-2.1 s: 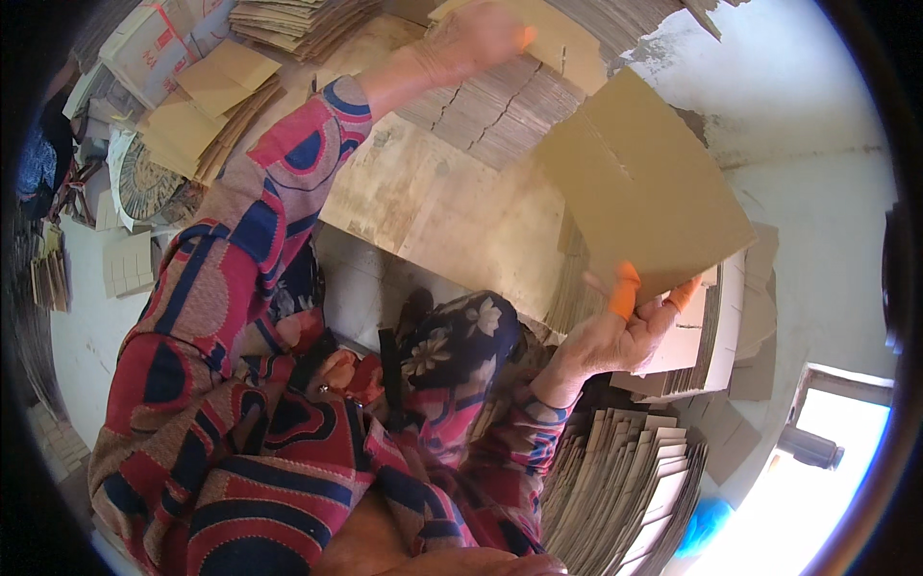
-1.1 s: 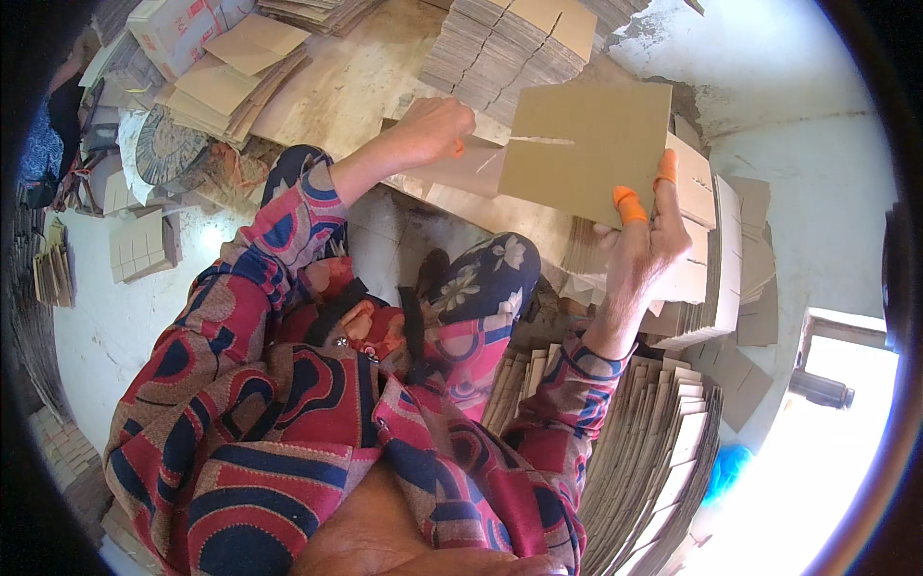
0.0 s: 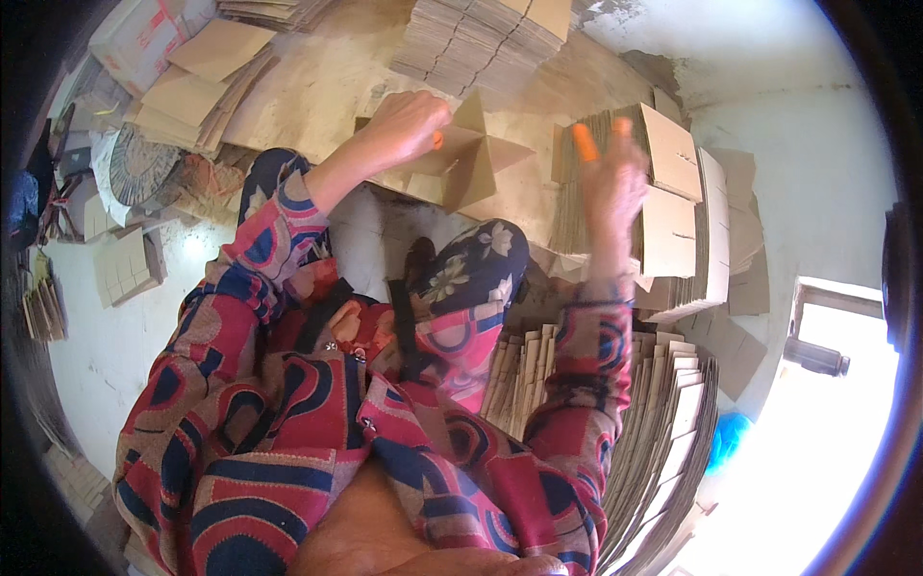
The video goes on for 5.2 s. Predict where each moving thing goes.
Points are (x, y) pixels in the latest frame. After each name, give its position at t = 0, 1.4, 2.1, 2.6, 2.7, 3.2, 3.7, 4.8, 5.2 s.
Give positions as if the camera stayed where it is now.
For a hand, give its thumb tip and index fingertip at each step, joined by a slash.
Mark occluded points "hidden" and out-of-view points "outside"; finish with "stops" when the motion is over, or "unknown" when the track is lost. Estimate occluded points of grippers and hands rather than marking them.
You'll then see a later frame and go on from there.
single-slot cardboard sheet: (472, 161) (463, 182) (462, 193) (455, 192) (456, 192) (485, 129) (462, 162) hidden hidden
long two-slot cardboard sheet: (444, 153) (397, 153) (373, 162) (367, 169) (368, 171) (380, 165) (419, 149) (156, 108) (175, 111)
single-slot cardboard sheet: (669, 233) (505, 85) (438, 110) (424, 116) (421, 116) (422, 162) (420, 180) hidden hidden
left hand: (429, 132)/(428, 130) (392, 131)/(390, 124) (385, 129)/(393, 121) (397, 127)/(395, 122) (397, 129)/(395, 123) (406, 128)/(403, 126) (417, 142)/(439, 98) (216, 108)/(209, 83) (237, 117)/(232, 114)
right hand: (573, 141)/(620, 123) (587, 102)/(629, 54) (499, 111)/(516, 52) (454, 126)/(475, 62) (455, 125)/(473, 62) (441, 175)/(444, 110) (443, 166)/(498, 134) (441, 237)/(446, 215) (469, 267)/(475, 255)

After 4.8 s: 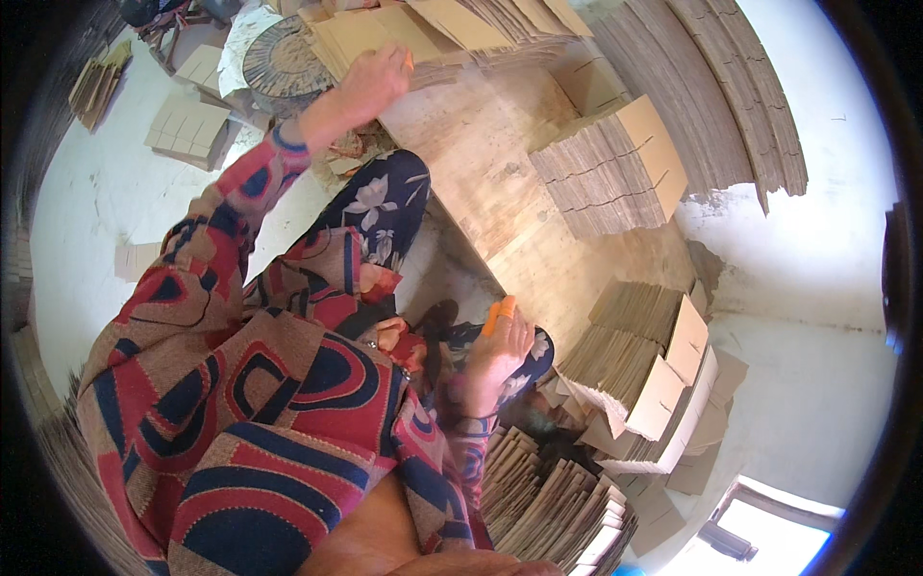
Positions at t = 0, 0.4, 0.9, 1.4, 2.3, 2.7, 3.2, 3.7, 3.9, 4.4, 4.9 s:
long two-slot cardboard sheet: (368, 37) (352, 48) (368, 46) stops
single-slot cardboard sheet: (656, 399) (656, 399) (656, 399) (654, 392) (657, 315) (657, 310) (693, 353) (658, 306) (647, 291) (632, 275) (597, 251)
long two-slot cardboard sheet: (653, 153) (653, 153) hidden hidden (666, 170) (656, 173) (695, 250) (555, 251) (551, 248) (549, 249) (538, 245)
left hand: (395, 81)/(408, 56) (386, 96)/(383, 90) (411, 105)/(400, 96) (446, 182)/(433, 169) (624, 165)/(652, 142) (618, 157)/(625, 155) (633, 220)/(655, 215) (546, 224)/(544, 219) stops
right hand: (498, 315)/(513, 300) (499, 349)/(509, 342) (609, 401)/(628, 405) (624, 396)/(627, 406) (643, 352)/(643, 350) (643, 355)/(642, 356) (659, 387)/(678, 398) (672, 357)/(698, 347) (666, 334)/(691, 320) (659, 309)/(682, 293) (616, 272)/(643, 251)

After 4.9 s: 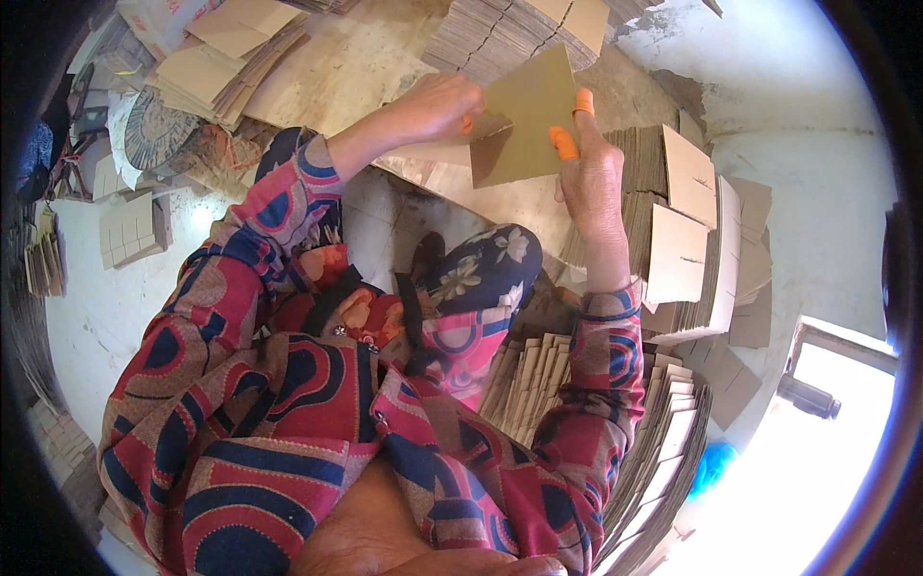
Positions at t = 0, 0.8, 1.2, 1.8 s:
single-slot cardboard sheet: (522, 120) (495, 158) (503, 155) (502, 154)
long two-slot cardboard sheet: (440, 147) (454, 161) (472, 145) (465, 142)
right hand: (556, 132)/(577, 95) (493, 172)/(517, 132) (643, 232)/(686, 235) (662, 256)/(665, 269)

